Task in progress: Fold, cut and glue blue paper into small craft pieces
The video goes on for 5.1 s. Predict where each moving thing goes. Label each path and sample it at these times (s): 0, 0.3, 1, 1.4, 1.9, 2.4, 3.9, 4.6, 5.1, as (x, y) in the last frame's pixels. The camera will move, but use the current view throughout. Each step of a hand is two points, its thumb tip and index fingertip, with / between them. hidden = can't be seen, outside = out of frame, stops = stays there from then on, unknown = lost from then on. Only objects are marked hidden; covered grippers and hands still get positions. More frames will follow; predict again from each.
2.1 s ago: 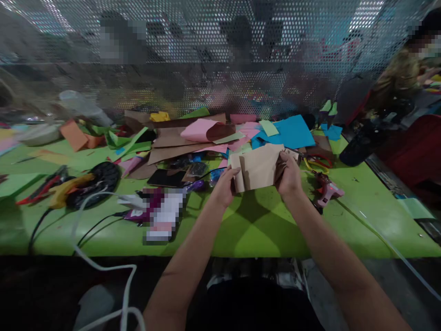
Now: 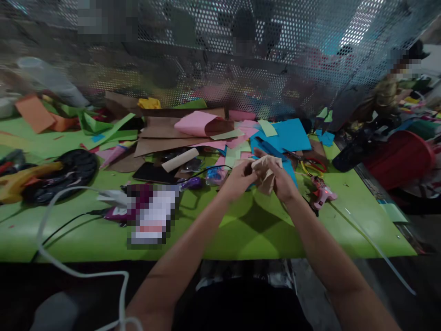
crumpled beige paper sheet: (266, 172) (249, 171) (253, 215) (252, 212) (257, 216) (252, 219) (253, 218) (252, 215) (255, 224)
left hand: (262, 170)/(263, 165) (243, 167)/(242, 167) (239, 213)/(234, 191) (259, 250)/(263, 226) (251, 239)/(257, 237) (241, 233)/(236, 240) (243, 234)/(246, 228) (242, 217)/(243, 208) (243, 230)/(244, 228)
right hand: (266, 160)/(259, 160) (263, 162)/(261, 165) (258, 207)/(259, 189) (266, 208)/(263, 199) (283, 232)/(270, 221) (268, 225)/(275, 229) (267, 229)/(265, 225) (265, 216)/(264, 210) (267, 228)/(265, 224)

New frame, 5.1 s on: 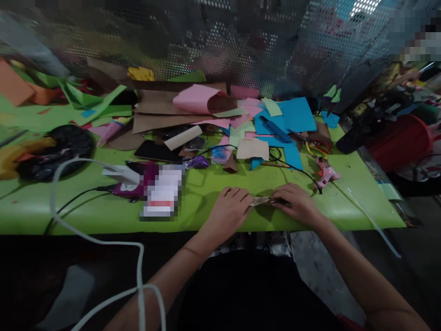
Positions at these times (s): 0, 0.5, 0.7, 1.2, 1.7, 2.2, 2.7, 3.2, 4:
crumpled beige paper sheet: (260, 200) (266, 183) (262, 156) (282, 137) (284, 138) (285, 146) (264, 156) (263, 149) (249, 161)
small brown paper cone: (230, 165) (230, 165) (230, 165) (230, 165) (230, 165) (241, 153) (245, 159) (246, 159) hidden
left hand: (249, 205)/(250, 204) (251, 189)/(257, 181) (249, 164)/(251, 169) (222, 149)/(235, 142) (224, 164)/(236, 161) (244, 157)/(246, 153) (248, 166)/(251, 158) (254, 166)/(252, 160) unknown
right hand: (272, 204)/(270, 201) (272, 182)/(270, 183) (275, 148)/(274, 143) (267, 138)/(268, 139) (274, 139)/(274, 138) (271, 145)/(274, 143) (253, 160)/(252, 155) (263, 152)/(261, 144) (243, 176)/(244, 171)

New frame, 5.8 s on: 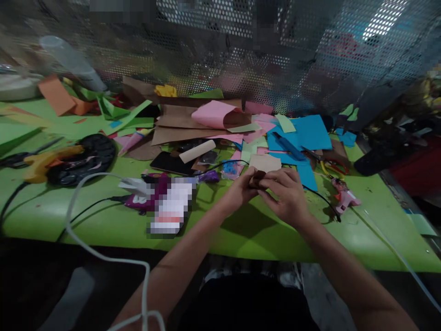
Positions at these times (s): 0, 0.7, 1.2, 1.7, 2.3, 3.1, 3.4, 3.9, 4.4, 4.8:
flat beige paper sheet: (265, 163) (265, 163) (265, 163) (265, 163) (265, 163) (263, 164) (277, 159) (268, 215) stops
small brown paper cone: (256, 180) (256, 180) (256, 178) (255, 181) (254, 178) (242, 179) stops
left hand: (268, 192)/(260, 182) (266, 192)/(258, 183) (267, 189)/(259, 181) (260, 192)/(257, 183) (261, 189)/(256, 180) (243, 183)/(237, 173) (248, 183)/(244, 157) (261, 240)/(268, 239) (252, 218)/(255, 211) (255, 228)/(262, 221)
right hand: (260, 189)/(258, 186) (260, 190)/(255, 184) (263, 189)/(257, 180) (257, 192)/(252, 187) (258, 192)/(253, 184) (272, 172)/(268, 172) (295, 166)/(288, 161) (285, 229)/(276, 227) (282, 214)/(279, 209) (283, 227)/(278, 218)

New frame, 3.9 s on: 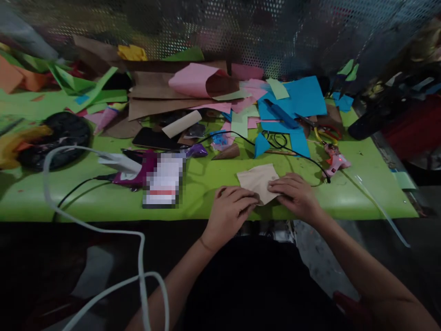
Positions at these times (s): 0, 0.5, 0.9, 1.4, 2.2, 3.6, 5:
flat beige paper sheet: (259, 182) (259, 181) (257, 182) (261, 177) (262, 181) (282, 131) (275, 143)
small brown paper cone: (229, 152) (229, 152) (229, 152) (229, 152) (229, 152) (230, 154) (244, 151)
left hand: (253, 205)/(260, 204) (244, 187)/(246, 180) (247, 195)/(254, 189) (246, 181)/(245, 182) (246, 183)/(250, 186) (229, 159)/(225, 147) (246, 159)/(252, 149)
right hand: (276, 193)/(267, 192) (273, 182)/(270, 177) (274, 193)/(269, 185) (269, 177)/(268, 176) (269, 176)/(263, 172) (268, 132)/(275, 130) (265, 145)/(266, 144)

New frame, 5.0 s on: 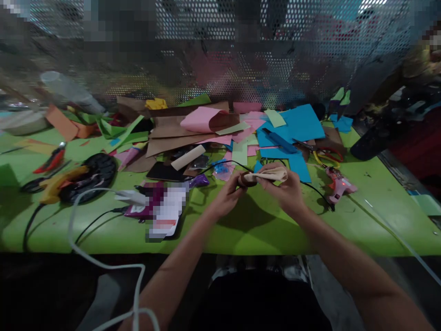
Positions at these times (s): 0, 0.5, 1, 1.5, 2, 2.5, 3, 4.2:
flat beige paper sheet: (269, 175) (254, 189) (249, 187) (251, 183) (252, 180) (249, 180) stops
right hand: (258, 178)/(260, 176) (256, 182)/(250, 182) (253, 185)/(248, 181) (248, 189)/(244, 183) (254, 180)/(250, 175) (256, 181)/(249, 180) (254, 182)/(248, 184) (252, 181)/(251, 181)

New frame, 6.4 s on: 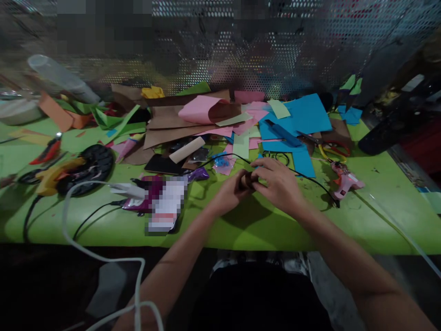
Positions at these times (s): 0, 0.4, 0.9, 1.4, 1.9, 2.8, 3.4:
left hand: (257, 189)/(248, 183) (252, 183)/(246, 177) (252, 183)/(248, 171) (249, 186)/(249, 175) (253, 189)/(250, 183) stops
right hand: (254, 180)/(252, 183) (255, 181)/(247, 179) (251, 183)/(246, 173) (246, 188)/(242, 178) (251, 183)/(249, 183) (253, 179)/(255, 172) (249, 180)/(255, 178)

